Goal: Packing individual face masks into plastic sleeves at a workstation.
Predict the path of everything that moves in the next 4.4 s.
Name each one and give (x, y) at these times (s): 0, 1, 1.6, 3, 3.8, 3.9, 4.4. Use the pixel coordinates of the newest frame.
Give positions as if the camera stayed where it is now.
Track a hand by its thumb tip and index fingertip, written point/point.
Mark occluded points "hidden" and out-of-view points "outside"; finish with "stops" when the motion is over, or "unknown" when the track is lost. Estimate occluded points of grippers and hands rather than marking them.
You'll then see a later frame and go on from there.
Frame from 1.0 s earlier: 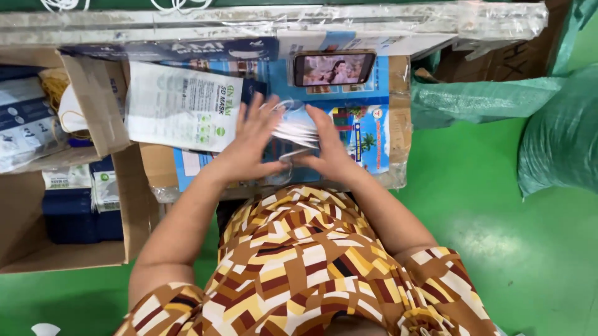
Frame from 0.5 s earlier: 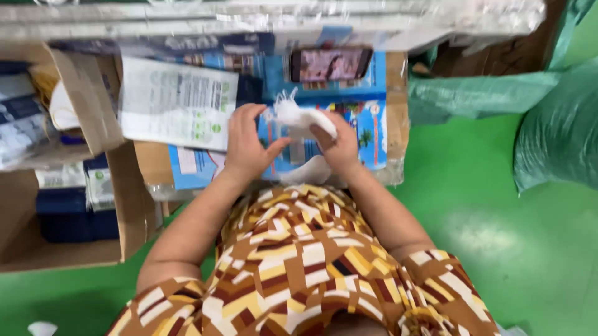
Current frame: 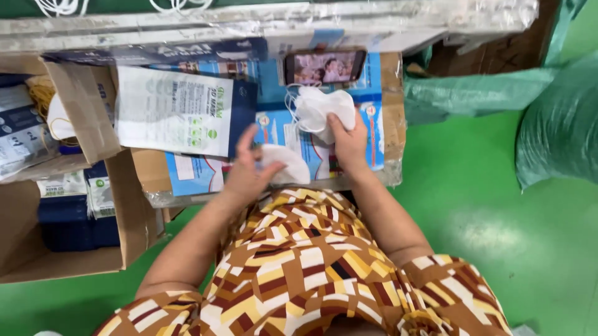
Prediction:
stack of white face masks: (324, 110) (298, 144) (296, 130) hidden hidden hidden hidden
white and navy plastic mask sleeve: (185, 111) (185, 111) (181, 108) (258, 154) (279, 159) stops
left hand: (284, 170)/(256, 130) (272, 150)/(284, 120) (241, 122)/(231, 105) (275, 132)/(274, 131) (276, 141)/(270, 138) (279, 140)/(273, 137) (282, 145)/(276, 139)
right hand: (327, 118)/(330, 105) (293, 150)/(291, 134) (306, 143)/(300, 121) (285, 166)/(281, 159) (297, 148)/(298, 143) (298, 148)/(295, 140) (296, 142)/(293, 136)

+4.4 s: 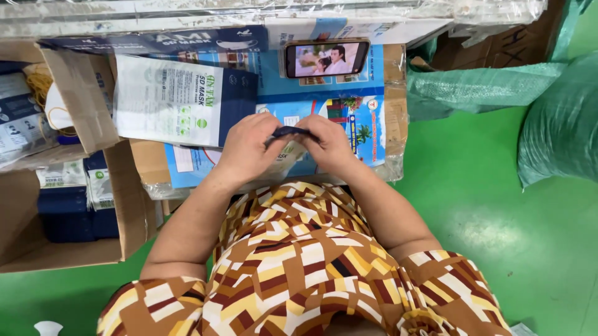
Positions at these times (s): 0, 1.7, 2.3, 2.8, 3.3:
stack of white face masks: hidden hidden (284, 127) (309, 124) (307, 137)
right hand: (299, 138)/(296, 133) (337, 118)/(337, 100) (306, 135)/(306, 124) (307, 132)/(315, 106) (314, 144)/(315, 133)

